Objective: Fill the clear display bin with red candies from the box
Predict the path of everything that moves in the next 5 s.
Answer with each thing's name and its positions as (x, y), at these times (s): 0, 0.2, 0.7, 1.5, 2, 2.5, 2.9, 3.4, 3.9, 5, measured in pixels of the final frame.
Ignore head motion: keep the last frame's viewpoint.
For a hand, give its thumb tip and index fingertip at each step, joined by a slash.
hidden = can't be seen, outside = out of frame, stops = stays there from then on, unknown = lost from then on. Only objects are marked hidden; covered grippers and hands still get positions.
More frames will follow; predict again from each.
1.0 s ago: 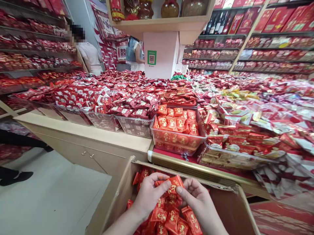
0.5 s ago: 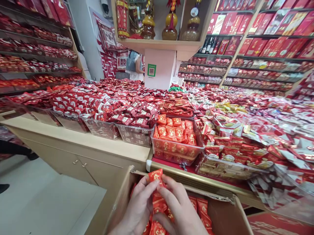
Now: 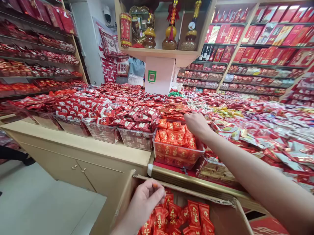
red candy packet with gold lettering: hidden hidden hidden hidden hidden (177, 192) (174, 187) (187, 120) (186, 128) (185, 127)
left hand: (165, 189)/(163, 194) (159, 203)/(158, 207) (159, 214)/(161, 214) outside/(153, 222) (158, 208)/(159, 202) (175, 192)/(171, 181) (171, 182)/(171, 180) (185, 129)/(184, 126) (182, 130)/(181, 130) (178, 123)/(173, 123)
right hand: (188, 120)/(187, 122) (188, 124)/(186, 126) (190, 126)/(187, 126) (180, 157)/(178, 160) (181, 226)/(174, 222) (185, 198)/(182, 205) (188, 204)/(181, 194) (191, 121)/(191, 122) (194, 127)/(192, 129) (193, 134)/(191, 130)

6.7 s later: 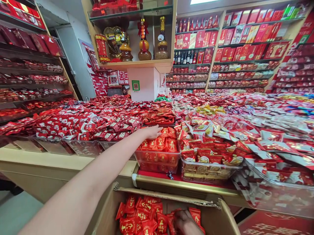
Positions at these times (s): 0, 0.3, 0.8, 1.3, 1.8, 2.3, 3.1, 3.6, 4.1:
red candy packet with gold lettering: hidden hidden (168, 221) (159, 207) (155, 211) (155, 131) hidden hidden hidden
left hand: (162, 134)/(163, 127) (152, 128)/(156, 120) outside/(164, 201) (157, 210)/(156, 190) (152, 216)/(152, 193) (129, 153)/(132, 149) (140, 134)/(141, 132) (139, 138)/(142, 135) (138, 144)/(141, 144)
right hand: outside/(173, 229) outside/(174, 211) (162, 215)/(165, 214) (164, 203)/(164, 201) (156, 214)/(157, 205) (151, 133)/(157, 132) unknown

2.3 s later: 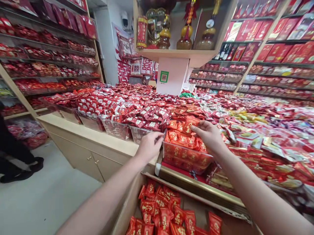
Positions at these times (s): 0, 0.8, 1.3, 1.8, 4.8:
red candy packet with gold lettering: (192, 124) hidden hidden hidden (176, 122)
left hand: (163, 140)/(165, 137) (170, 124)/(170, 123) (169, 128)/(171, 125) (168, 134)/(170, 134) (160, 219)/(167, 222)

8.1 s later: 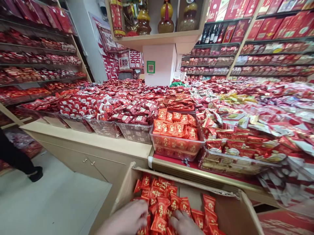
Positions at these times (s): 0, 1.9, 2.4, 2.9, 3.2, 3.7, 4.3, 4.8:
red candy packet with gold lettering: hidden (163, 202) (174, 108) (171, 115) hidden hidden hidden hidden
red candy packet with gold lettering: hidden (161, 187) (160, 192) (162, 196) (156, 192) (158, 190) (176, 145) (166, 126)
left hand: (144, 215)/(145, 217) (153, 186)/(159, 194) (155, 196)/(159, 203) (159, 204)/(159, 197) (158, 196)/(153, 186) (155, 187)/(152, 177) (146, 151)/(150, 149) (157, 126)/(158, 129)

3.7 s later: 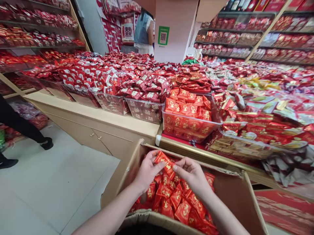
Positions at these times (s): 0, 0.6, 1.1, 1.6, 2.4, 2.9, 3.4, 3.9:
red candy packet with gold lettering: (166, 164) (192, 123) (178, 105) (174, 106) (181, 105) stops
left hand: (164, 161)/(160, 153) (158, 127)/(162, 126) (168, 105)/(169, 109) (166, 106)/(169, 106) (175, 114)/(176, 116) (176, 172)/(180, 173) (191, 179)/(189, 175) (184, 166)/(185, 174)
right hand: (174, 167)/(177, 170) (197, 126)/(187, 119) (185, 106)/(180, 106) (178, 108)/(174, 106) (188, 159)/(184, 164) unknown

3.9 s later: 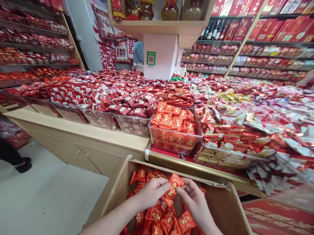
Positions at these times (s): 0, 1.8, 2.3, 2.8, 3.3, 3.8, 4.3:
red candy packet with gold lettering: hidden hidden hidden (168, 198) (172, 191) (171, 181) (168, 185)

